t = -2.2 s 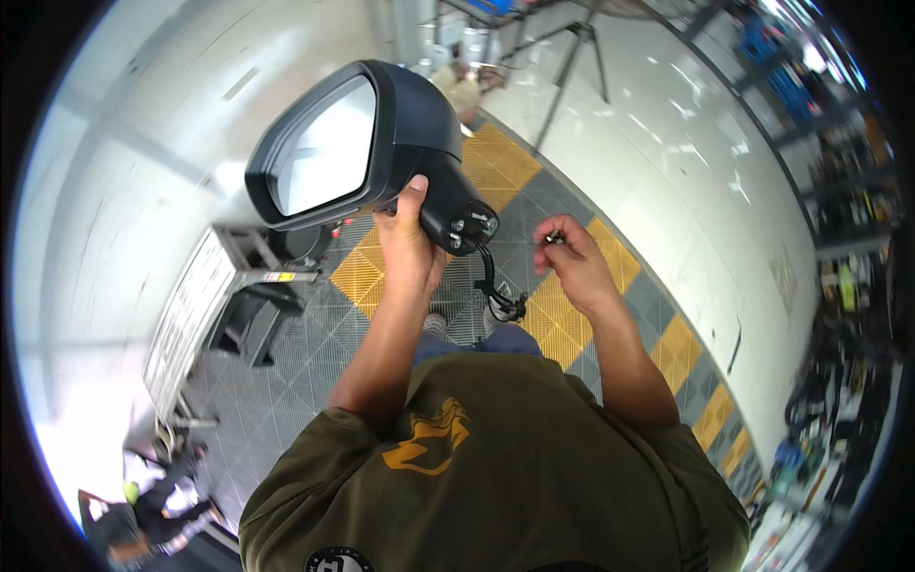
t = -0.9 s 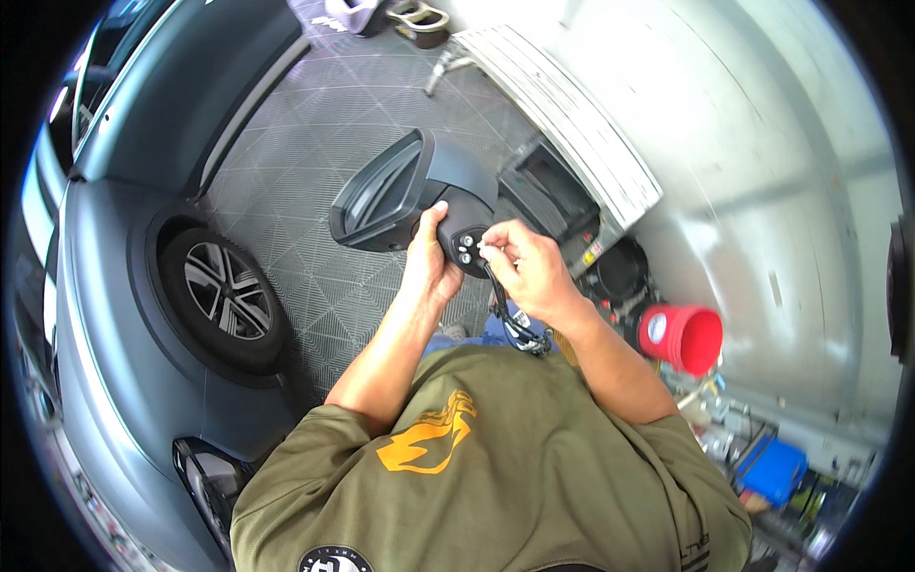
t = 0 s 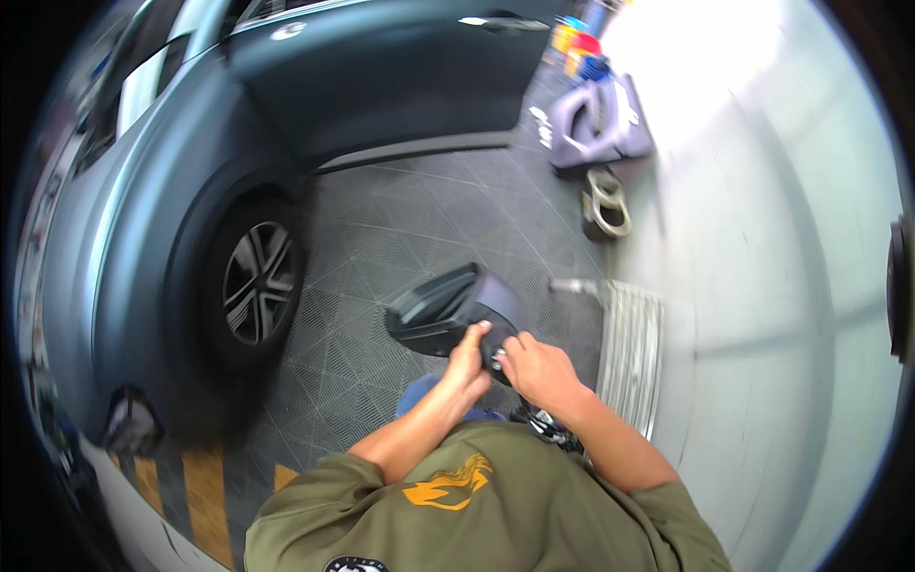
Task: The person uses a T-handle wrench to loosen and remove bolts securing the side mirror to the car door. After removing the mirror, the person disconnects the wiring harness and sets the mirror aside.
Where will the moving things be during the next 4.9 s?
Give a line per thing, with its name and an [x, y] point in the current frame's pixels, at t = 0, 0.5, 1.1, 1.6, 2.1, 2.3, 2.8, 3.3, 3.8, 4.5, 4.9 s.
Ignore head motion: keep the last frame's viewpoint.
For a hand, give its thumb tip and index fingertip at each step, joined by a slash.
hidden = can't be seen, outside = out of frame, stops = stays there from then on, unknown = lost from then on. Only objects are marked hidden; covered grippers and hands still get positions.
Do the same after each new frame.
car side mirror with wiring harness: [457, 312] [441, 261] [434, 367] [364, 421] [344, 412] [344, 396] [360, 361] [361, 342] [360, 354] [352, 348] [370, 316]
small metal bolt: [499, 353] [508, 266] [484, 327] [403, 403] [375, 413] hidden hidden hidden hidden hidden hidden
left hand: [488, 323]/[497, 327] [479, 246]/[488, 249] [439, 335]/[443, 324] [369, 410]/[371, 388] [345, 405]/[353, 383] [354, 387]/[365, 370] [367, 357]/[384, 339] [364, 346]/[380, 325] [364, 354]/[380, 334] [357, 346]/[374, 329] [380, 314]/[396, 301]
right hand: [502, 356]/[515, 352] [517, 263]/[521, 251] [492, 315]/[483, 317] [426, 389]/[411, 391] [401, 400]/[394, 393] [396, 393]/[398, 381] [406, 360]/[405, 348] [400, 344]/[402, 332] [399, 355]/[400, 344] [384, 351]/[389, 340] [412, 315]/[414, 305]

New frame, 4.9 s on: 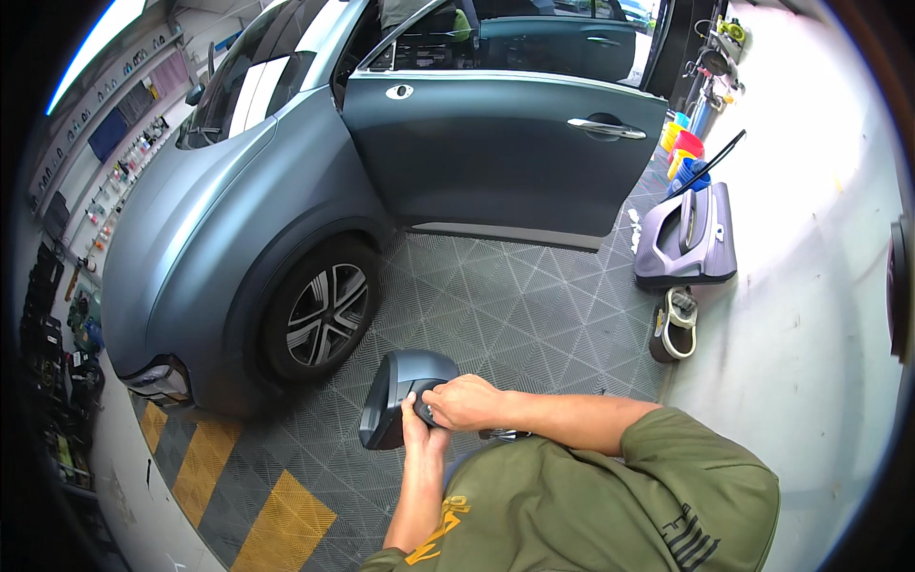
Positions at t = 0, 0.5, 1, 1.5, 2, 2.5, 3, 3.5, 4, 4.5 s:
car side mirror with wiring harness: [403, 392] [423, 391] [388, 464] [321, 513] [307, 499] [351, 435] [507, 331] [610, 288] [661, 232] [678, 189]
left hand: [412, 394]/[430, 386] [413, 395]/[432, 383] [375, 460]/[386, 444] [320, 502]/[328, 486] [310, 499]/[328, 481] [355, 442]/[372, 431] [503, 334]/[520, 334] [624, 292]/[631, 299] [673, 239]/[677, 248] [690, 196]/[694, 203]
right hand: [436, 411]/[441, 402] [528, 358]/[517, 358] [443, 417]/[438, 410] [349, 519]/[341, 519] [334, 511]/[330, 502] [378, 463]/[376, 452] [523, 363]/[526, 350] [638, 301]/[644, 300] [681, 234]/[687, 235] [701, 197]/[704, 196]

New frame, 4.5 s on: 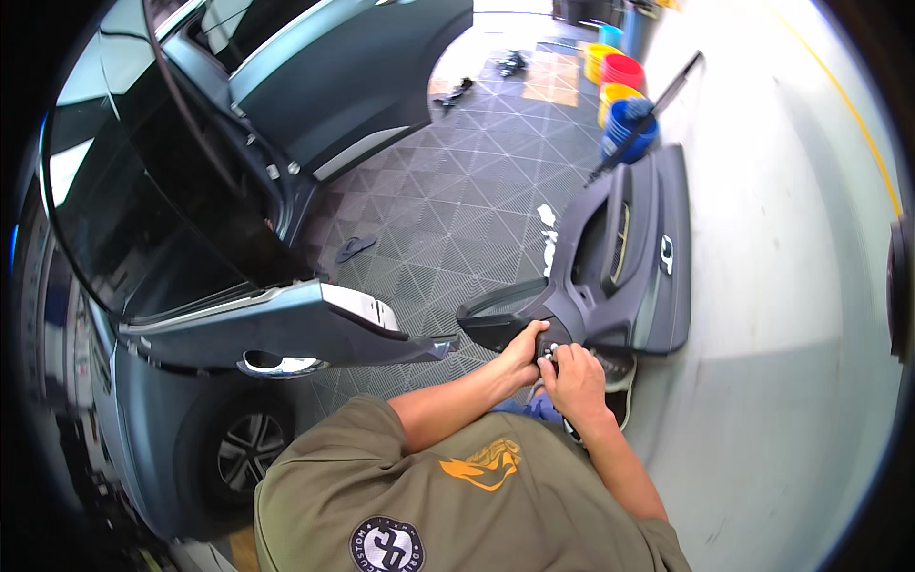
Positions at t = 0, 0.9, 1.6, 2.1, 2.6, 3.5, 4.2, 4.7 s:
car side mirror with wiring harness: [520, 316] [499, 191] [587, 137] [691, 289] [675, 420] outside outside outside
left hand: [548, 324]/[557, 335] [524, 183]/[531, 190] [577, 129]/[582, 154] [688, 244]/[672, 264] [663, 394]/[674, 400] outside outside outside
right hand: [547, 365]/[555, 357] [524, 184]/[530, 180] [574, 129]/[577, 135] [677, 247]/[672, 257] [673, 374]/[671, 386] outside outside outside

